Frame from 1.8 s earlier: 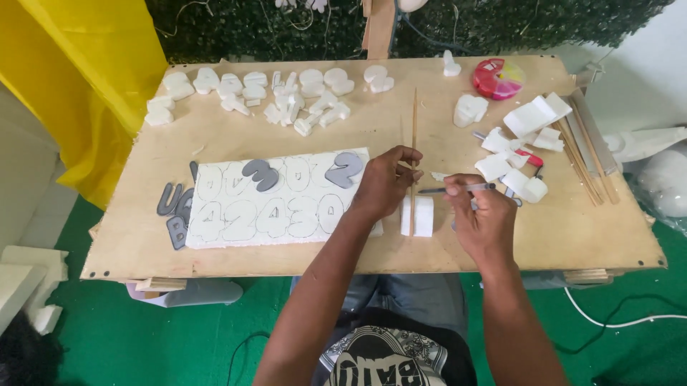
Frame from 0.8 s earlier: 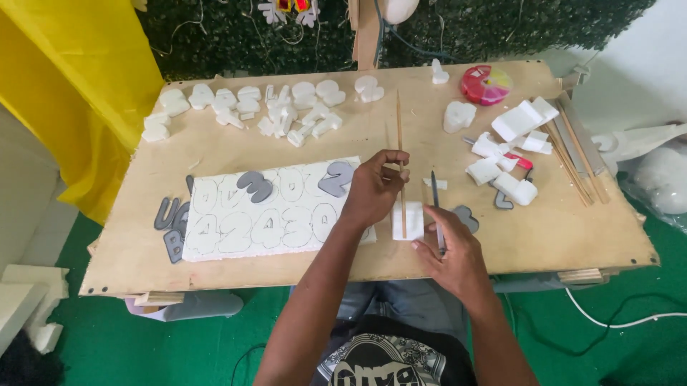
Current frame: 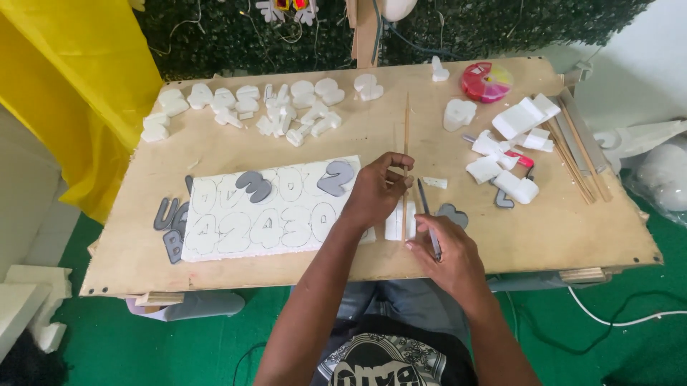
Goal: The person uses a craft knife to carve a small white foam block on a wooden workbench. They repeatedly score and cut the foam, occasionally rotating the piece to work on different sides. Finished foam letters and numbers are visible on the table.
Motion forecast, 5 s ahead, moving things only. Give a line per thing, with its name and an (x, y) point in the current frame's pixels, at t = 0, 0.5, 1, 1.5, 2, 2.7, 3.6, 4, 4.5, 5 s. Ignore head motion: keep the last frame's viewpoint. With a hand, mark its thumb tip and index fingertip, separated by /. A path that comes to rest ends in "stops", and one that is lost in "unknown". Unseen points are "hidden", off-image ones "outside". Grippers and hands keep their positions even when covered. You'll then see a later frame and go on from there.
gray pen: (428, 218) (426, 219) (426, 219) (426, 220) (424, 219) (425, 220) (424, 219) (424, 220) (424, 219) (445, 220)
right hand: (411, 243)/(418, 217) (410, 244)/(415, 218) (410, 244)/(415, 218) (411, 241)/(415, 218) (411, 241)/(413, 221) (410, 241)/(413, 221) (410, 241)/(413, 221) (410, 240)/(413, 221) (409, 241)/(414, 219) (432, 231)/(433, 213)

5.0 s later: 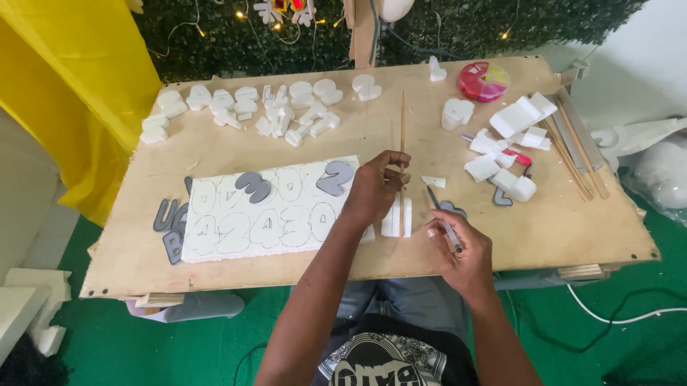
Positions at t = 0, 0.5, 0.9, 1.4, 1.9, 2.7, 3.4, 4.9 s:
gray pen: (443, 219) (428, 217) (423, 220) (423, 220) (423, 219) (432, 216) (432, 213) (429, 191)
right hand: (431, 229)/(432, 211) (411, 236)/(415, 215) (410, 238)/(411, 218) (410, 238)/(410, 219) (410, 237)/(410, 217) (425, 227)/(419, 210) (427, 223)/(421, 207) (424, 189)/(421, 193)

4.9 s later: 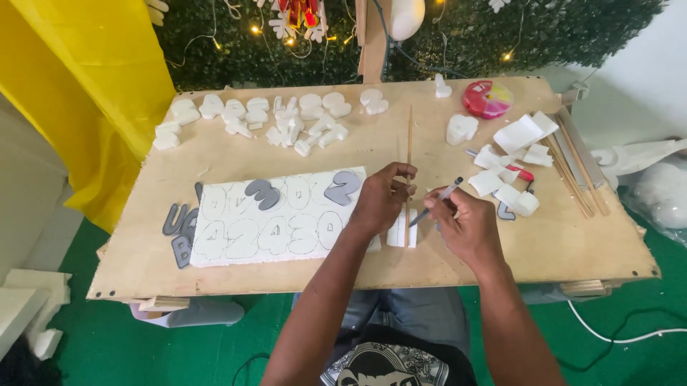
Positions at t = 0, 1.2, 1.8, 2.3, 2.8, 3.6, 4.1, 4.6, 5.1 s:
wooden skewer: (409, 176) (408, 173) (400, 169) (399, 170) (402, 175) (429, 167) (458, 187) (456, 187) (453, 182)
gray pen: (436, 202) (470, 230) (439, 219) (432, 216) (442, 219) (470, 220) (495, 222) (496, 219) (470, 124)
left hand: (409, 188)/(413, 173) (407, 185)/(413, 170) (398, 180)/(407, 167) (399, 177)/(407, 166) (394, 174)/(409, 166) (421, 193)/(418, 185) (419, 194)/(417, 186) (418, 194)/(417, 187) (417, 199)/(420, 191)
right hand: (431, 200)/(428, 204) (463, 229)/(457, 223) (420, 239)/(429, 211) (406, 251)/(423, 209) (424, 238)/(432, 211) (460, 226)/(457, 215) (484, 223)/(483, 216) (480, 226)/(484, 215) (455, 144)/(455, 130)

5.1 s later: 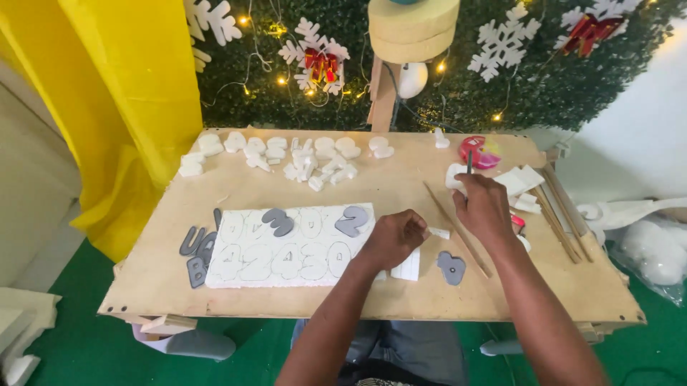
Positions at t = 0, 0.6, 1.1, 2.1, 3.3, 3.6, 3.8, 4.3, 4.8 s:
gray pen: (469, 172) (461, 150) (453, 191) (462, 208) (494, 244) (506, 251) (445, 244) (456, 214) (487, 219)
white foam block with drawn lines: (407, 265) (407, 265) (407, 265) (407, 265) (407, 265) (407, 265) (407, 265) (443, 232) (436, 219)
thick white foam number: (455, 176) (450, 169) (432, 210) (412, 204) (421, 214) (420, 212) (412, 206) (427, 222) (442, 245)
gray number 4 template: (451, 268) (451, 268) (451, 268) (451, 268) (465, 251) (495, 245) (503, 249) stops
left hand: (423, 236)/(425, 229) (420, 240)/(425, 233) (408, 202)/(415, 200) (396, 193)/(398, 196) (407, 199)/(408, 201) (405, 198)/(407, 200) (394, 194)/(402, 197) (417, 213)/(416, 209) (438, 246)/(434, 230)
right hand: (455, 189)/(455, 176) (445, 174)/(450, 162) (429, 214)/(437, 196) (446, 222)/(445, 212) (483, 256)/(473, 250) (486, 263)/(490, 254) (420, 268)/(429, 245) (440, 248)/(446, 214) (473, 239)/(472, 222)

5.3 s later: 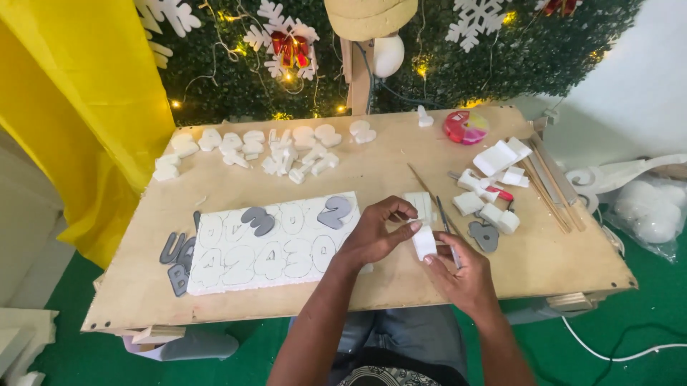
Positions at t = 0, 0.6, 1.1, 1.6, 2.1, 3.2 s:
wooden skewer: (438, 206) (438, 206) (438, 206) (438, 206) (435, 203) (395, 213)
gray pen: (448, 231) (445, 233) (443, 232) (465, 227) (473, 213) (457, 206)
left hand: (419, 228)/(415, 218) (411, 229)/(416, 222) (412, 241)/(418, 226) (411, 243)/(420, 233) (411, 236)/(417, 223) (408, 211)/(412, 209)
right hand: (427, 259)/(434, 236) (432, 251)/(432, 238) (427, 252)/(430, 239) (449, 247)/(451, 236) (456, 239)/(458, 227) (443, 232)/(443, 220)

